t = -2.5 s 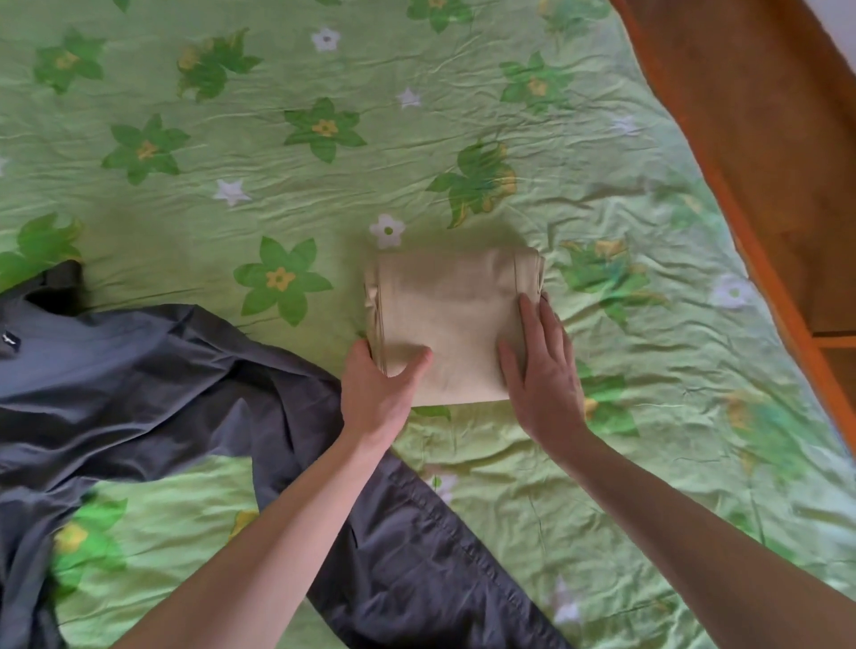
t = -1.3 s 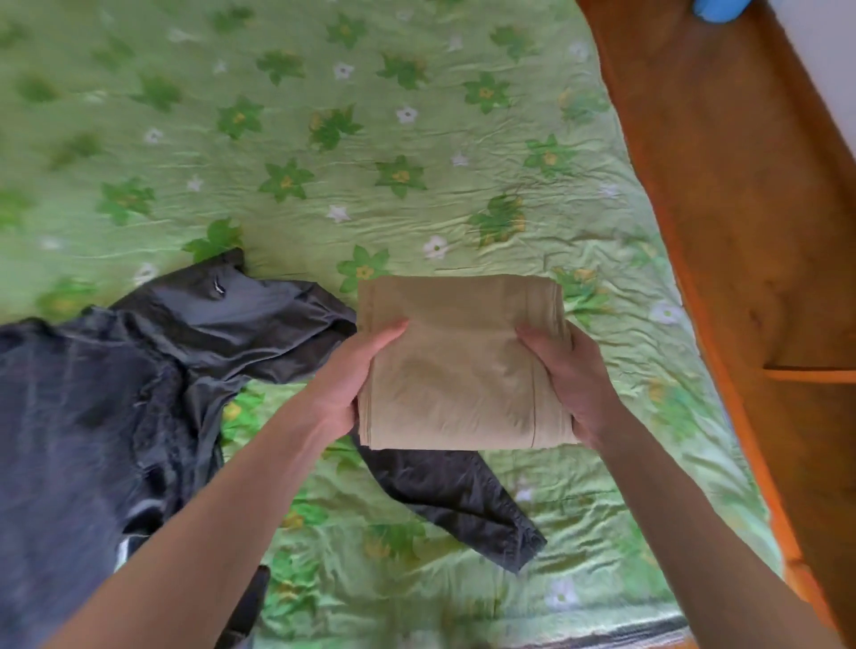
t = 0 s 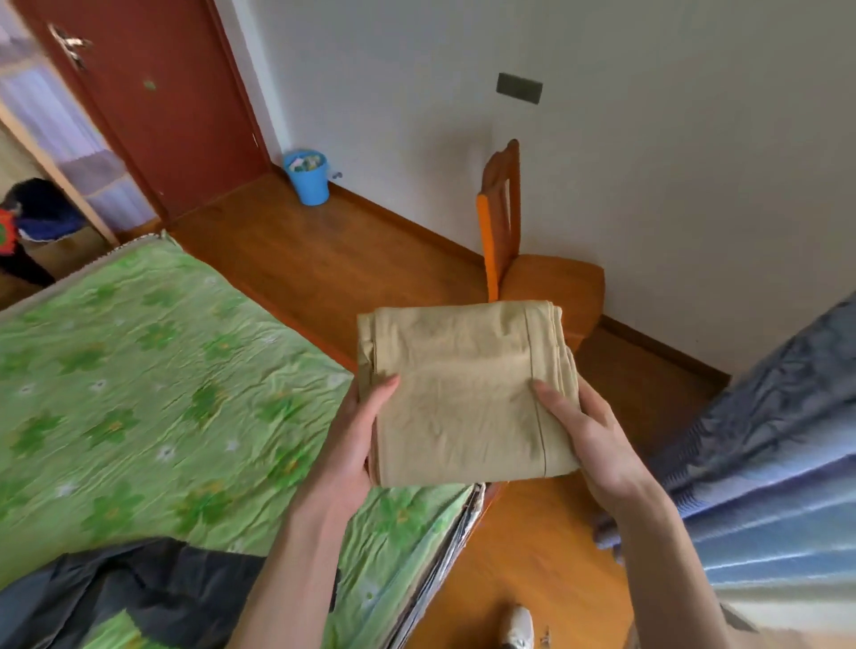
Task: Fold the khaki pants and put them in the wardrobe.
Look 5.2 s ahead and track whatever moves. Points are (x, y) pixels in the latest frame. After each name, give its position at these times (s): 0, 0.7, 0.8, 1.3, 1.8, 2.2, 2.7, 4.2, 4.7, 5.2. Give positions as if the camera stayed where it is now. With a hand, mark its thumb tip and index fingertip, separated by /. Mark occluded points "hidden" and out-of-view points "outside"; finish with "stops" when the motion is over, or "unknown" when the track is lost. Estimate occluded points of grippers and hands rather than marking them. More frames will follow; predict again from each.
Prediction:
folded khaki pants: (468, 393) (521, 237) (511, 207) (453, 134) (384, 92) (331, 72) (239, 50) outside outside outside
left hand: (403, 377)/(400, 364) (472, 213)/(462, 231) (467, 184)/(458, 201) (406, 121)/(409, 133) (348, 80)/(347, 90) (301, 60)/(301, 71) (210, 42)/(208, 51) outside outside outside
right hand: (538, 380)/(530, 360) (566, 218)/(560, 219) (553, 190)/(550, 191) (478, 113)/(474, 120) (398, 71)/(395, 72) (342, 53)/(339, 52) (249, 32)/(249, 38) outside outside outside

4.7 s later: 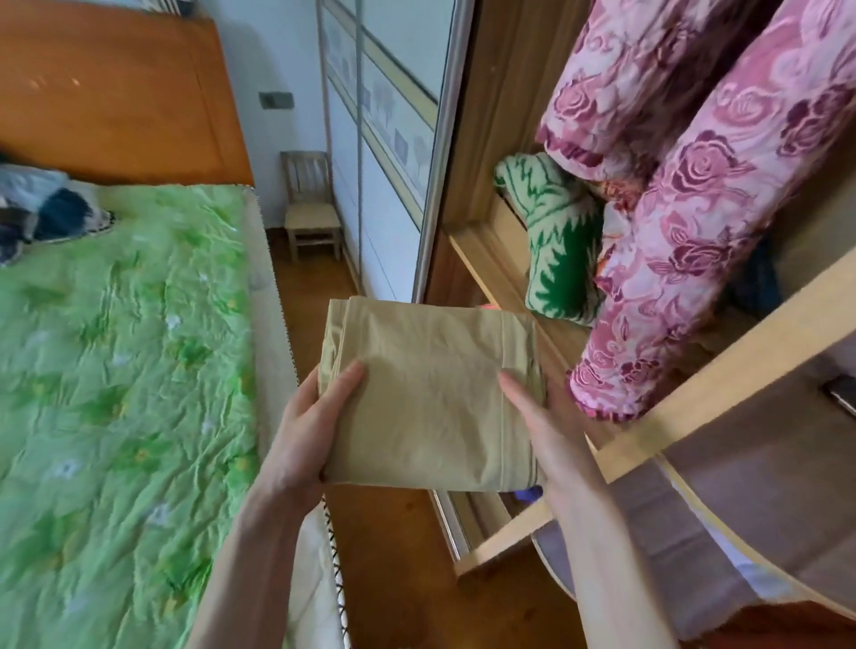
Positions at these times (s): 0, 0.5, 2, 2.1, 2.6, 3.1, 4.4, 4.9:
folded khaki pants: (431, 395) (341, 286) (283, 88) (286, 85) (296, 61) (303, 49) (313, 52) (314, 55)
white sliding wardrobe door: (399, 127) (399, 127) (399, 127) (399, 127) (399, 127) (399, 127) (422, 113) (431, 124)
left hand: (361, 362)/(367, 360) (276, 280)/(270, 275) (249, 76)/(247, 83) (253, 75)/(253, 83) (271, 53)/(269, 60) (282, 41)/(283, 45) (299, 37)/(307, 44) (301, 38)/(312, 46)
right hand: (504, 380)/(513, 361) (384, 252)/(380, 253) (308, 71)/(309, 74) (310, 67)/(312, 71) (318, 43)/(321, 50) (326, 35)/(330, 40) (370, 27)/(373, 1) (378, 34)/(379, 5)

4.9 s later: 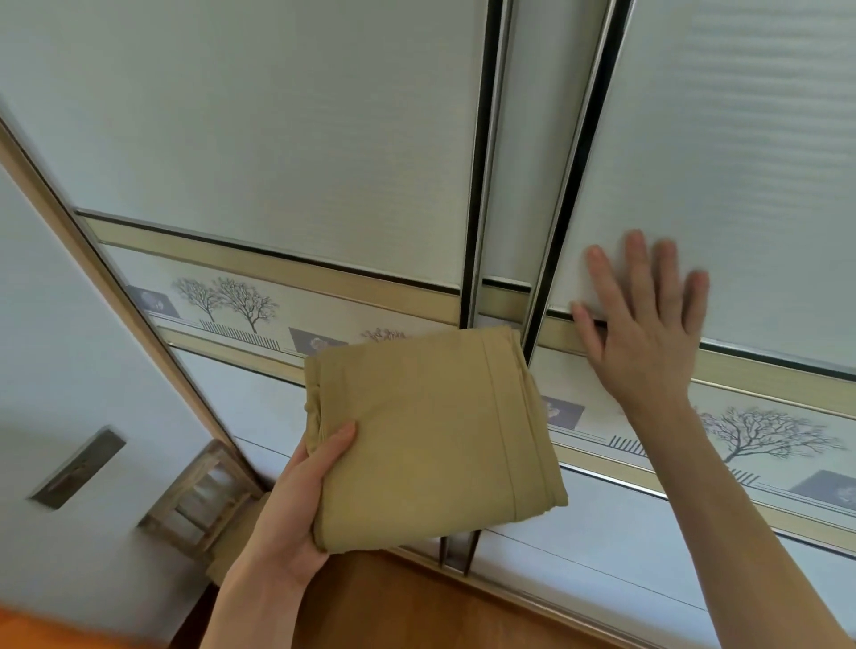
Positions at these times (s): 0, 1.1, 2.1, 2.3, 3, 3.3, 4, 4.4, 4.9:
folded khaki pants: (428, 439) (593, 448) (742, 476) (791, 455) (854, 410) outside outside outside outside
white sliding wardrobe door: (722, 375) outside outside outside outside outside hidden hidden hidden
left hand: (353, 427)/(356, 407) (526, 420)/(525, 404) (665, 426)/(659, 417) (714, 404)/(692, 390) (770, 364)/(739, 346) (800, 362)/(761, 346) outside outside/(828, 142) (786, 165)/(723, 166)
right hand: (588, 297)/(618, 246) (848, 358)/outside outside outside outside outside outside outside outside

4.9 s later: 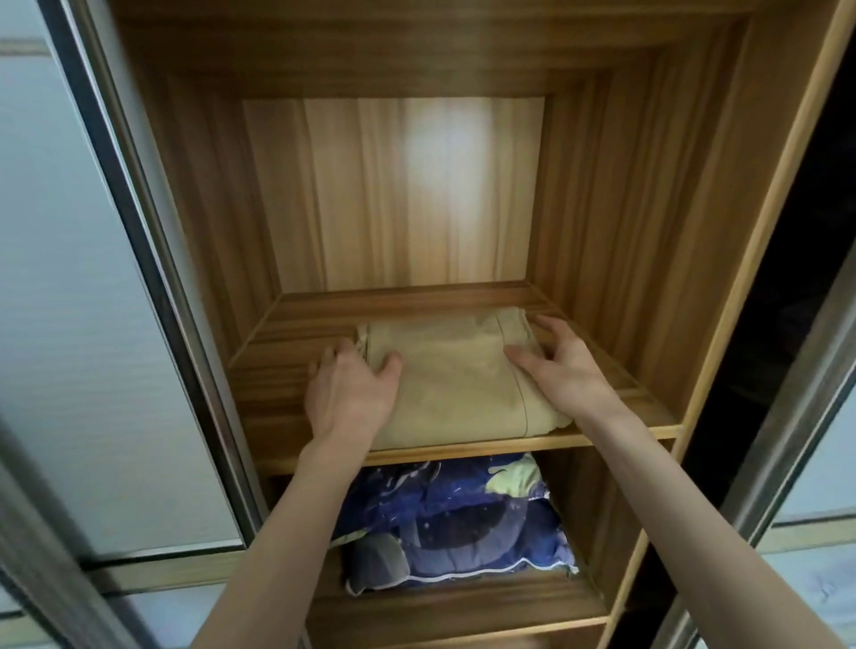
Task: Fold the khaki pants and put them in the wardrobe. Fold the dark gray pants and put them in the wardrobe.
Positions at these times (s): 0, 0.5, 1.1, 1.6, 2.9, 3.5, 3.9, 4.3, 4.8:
folded khaki pants: (455, 379) (445, 384) (427, 384) hidden hidden hidden hidden hidden hidden
left hand: (397, 353)/(362, 353) (418, 361)/(397, 329) (564, 421)/(551, 379) outside outside outside unknown
right hand: (506, 350)/(529, 319) (465, 353)/(485, 323) (631, 452)/(666, 405) outside outside unknown

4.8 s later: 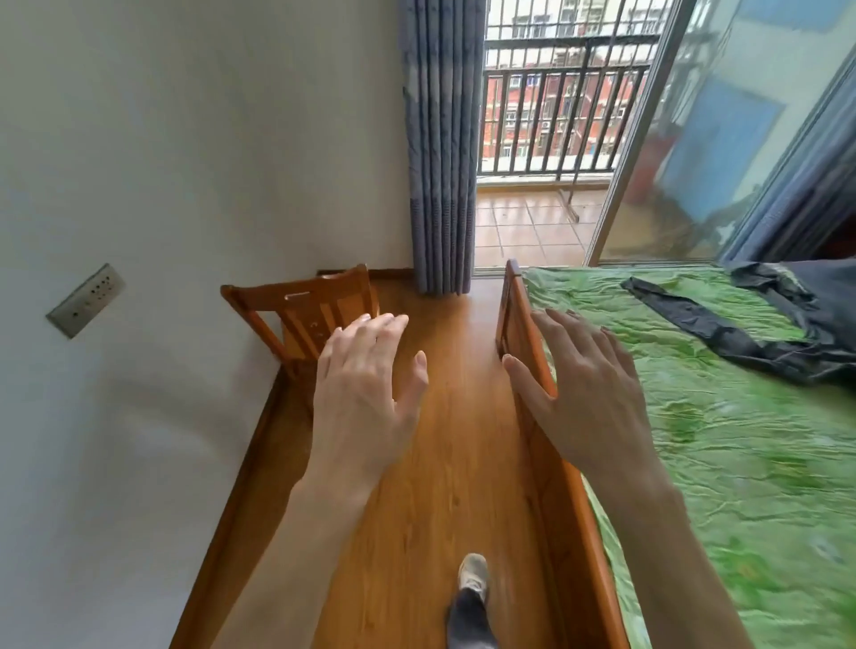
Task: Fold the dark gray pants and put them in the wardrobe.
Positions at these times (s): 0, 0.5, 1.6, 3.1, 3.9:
left hand: (423, 353)/(404, 319) (452, 201)/(441, 189) (483, 98)/(481, 93) (647, 85)/(658, 83) (786, 126)/(802, 130)
right hand: (512, 356)/(539, 313) (513, 209)/(533, 193) (504, 104)/(519, 96) (653, 93)/(673, 98) (772, 143)/(786, 156)

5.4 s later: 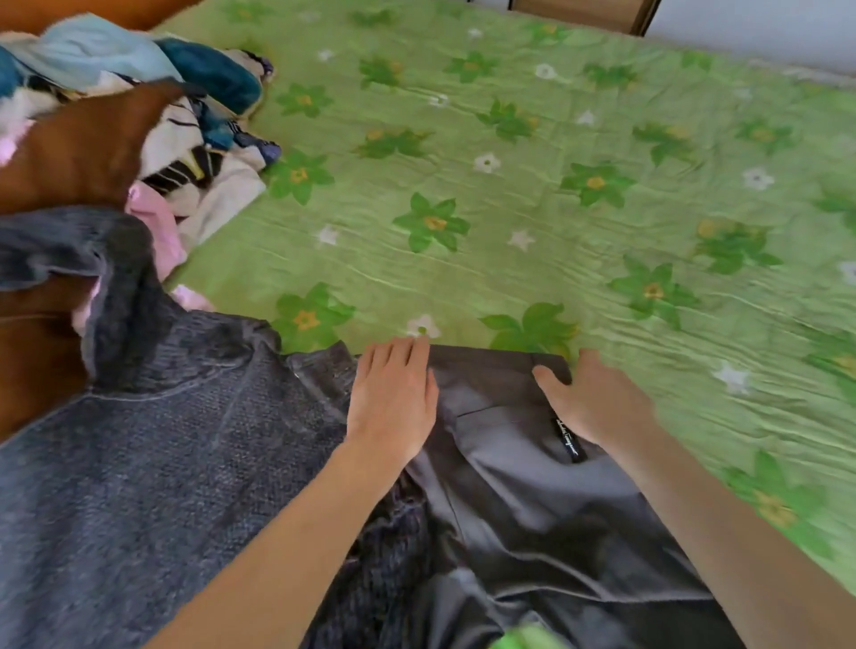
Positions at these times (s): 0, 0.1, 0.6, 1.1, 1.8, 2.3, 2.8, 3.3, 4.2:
dark gray pants: (548, 522) (539, 519) (580, 532) outside hidden hidden hidden hidden hidden
left hand: (429, 371)/(421, 335) (418, 370)/(416, 327) (455, 375)/(432, 362) (700, 541)/(617, 473) unknown
right hand: (538, 366)/(574, 374) (530, 372)/(566, 372) (646, 360)/(650, 382) unknown

